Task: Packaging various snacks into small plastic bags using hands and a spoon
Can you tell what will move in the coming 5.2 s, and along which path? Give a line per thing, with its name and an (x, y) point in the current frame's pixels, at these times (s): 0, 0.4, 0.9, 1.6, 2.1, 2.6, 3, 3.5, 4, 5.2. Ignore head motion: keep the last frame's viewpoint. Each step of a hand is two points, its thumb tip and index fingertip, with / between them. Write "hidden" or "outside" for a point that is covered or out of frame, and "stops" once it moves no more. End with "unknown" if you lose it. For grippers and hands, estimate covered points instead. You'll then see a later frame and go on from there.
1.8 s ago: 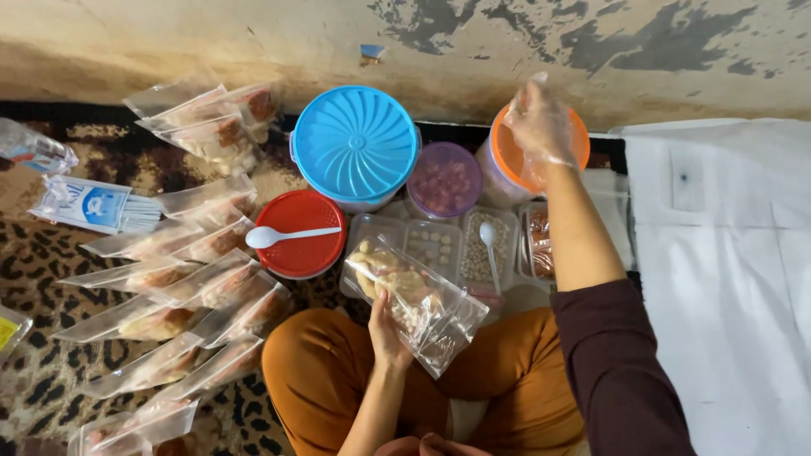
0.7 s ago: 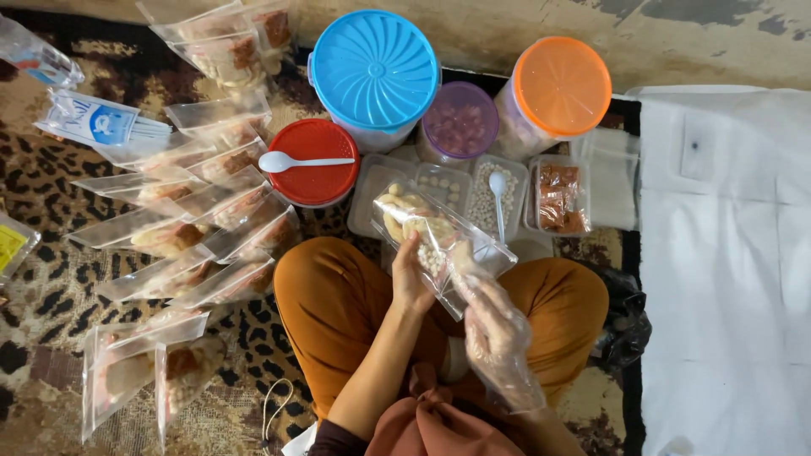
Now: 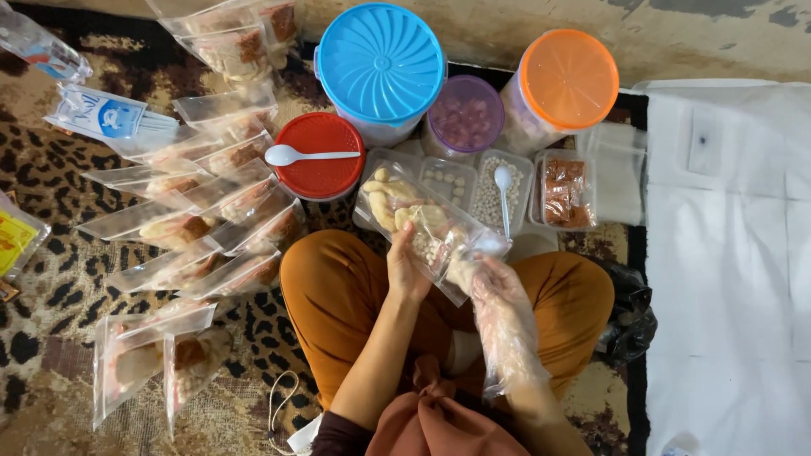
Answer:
clear zip bag of mixed snacks: (424, 228) (428, 232) (431, 232) (426, 231) (425, 232) (468, 219) (514, 213) (482, 228) (490, 240) (466, 230)
handful of pale crackers: (461, 272) (461, 278) (462, 268) (442, 240) (436, 238) hidden hidden hidden hidden hidden
left hand: (410, 212)/(420, 209) (423, 220)/(411, 210) (429, 231)/(416, 215) (420, 228)/(411, 218) (416, 226)/(407, 220) (386, 247)/(428, 224) (455, 236)/(491, 230) (486, 231)/(481, 201) (471, 193)/(486, 184) (425, 194)/(443, 177)
right hand: (475, 278)/(485, 255) (470, 285)/(471, 278) (460, 278)/(468, 248) (460, 280)/(453, 241) (454, 281)/(437, 242) (519, 191)/(518, 205) (529, 162)/(554, 161) (491, 182)/(484, 177) (489, 189)/(491, 197) (551, 167)/(547, 148)

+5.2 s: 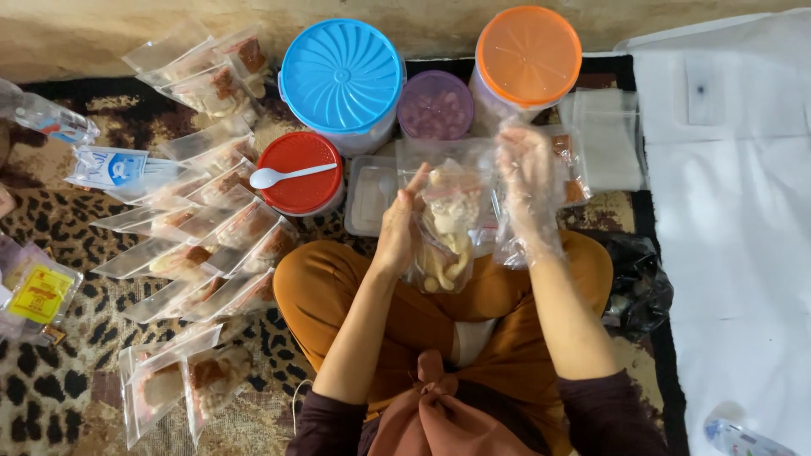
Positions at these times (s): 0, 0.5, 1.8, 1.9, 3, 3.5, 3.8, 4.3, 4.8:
clear zip bag of mixed snacks: (445, 220) (444, 229) (453, 239) (453, 238) (419, 199) (417, 201) (418, 208) (422, 214) (427, 228)
small red-brown seasoning packet: hidden hidden hidden hidden (555, 170) (538, 168) (499, 183) (495, 158) (445, 167)
left hand: (397, 191)/(415, 172) (406, 200)/(432, 177) (412, 200)/(434, 185) (413, 202)/(434, 188) (370, 178)/(386, 159) (372, 181)/(388, 161) (369, 185)/(385, 166) (381, 189)/(399, 170) (400, 198)/(425, 178)
right hand: (494, 146)/(494, 128) (462, 154)/(460, 165) (450, 192)/(455, 194) (452, 195)/(459, 196) (567, 147)/(570, 144) (529, 174)/(534, 158) (507, 170)/(508, 165) (492, 157)/(496, 152) (457, 157)/(438, 161)

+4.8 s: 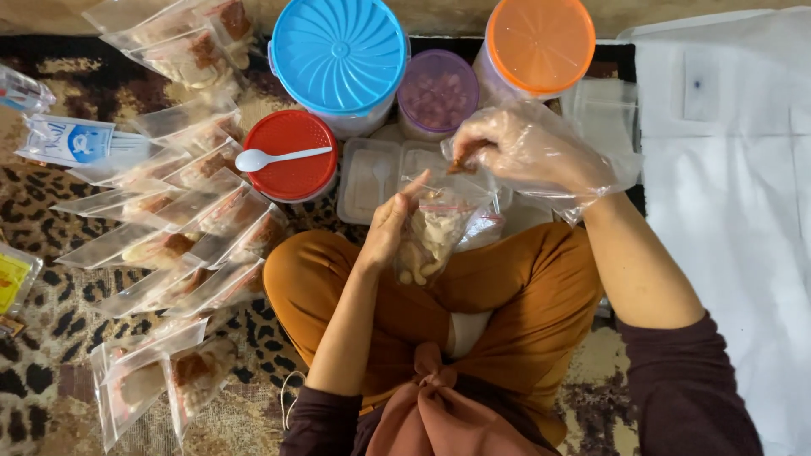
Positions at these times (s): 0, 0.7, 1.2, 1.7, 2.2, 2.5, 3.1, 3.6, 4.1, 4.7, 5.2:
clear zip bag of mixed snacks: (435, 225) (426, 225) (424, 223) (429, 233) (430, 234) (435, 241) (449, 261) (452, 277) (453, 282) (447, 280) (442, 275)
small red-brown seasoning packet: (461, 163) (427, 180) (423, 206) (428, 212) (425, 216) hidden hidden hidden hidden hidden hidden
left hand: (407, 193)/(433, 173) (408, 193)/(419, 178) (407, 192)/(421, 183) (413, 187)/(437, 189) (412, 187)/(437, 184) (443, 216)/(439, 205) (440, 231)/(440, 202) (417, 228)/(445, 237) (422, 220)/(446, 249) (426, 222)/(443, 222) (411, 215)/(431, 214)
right hand: (475, 154)/(453, 157) (413, 175)/(411, 175) (413, 185)/(419, 200) (418, 198)/(418, 191) (425, 203)/(427, 197) (422, 191)/(424, 190) (481, 203)/(489, 166) (464, 236)/(458, 233) (442, 236)/(437, 243) (448, 223)/(459, 235) (452, 218)/(453, 216)

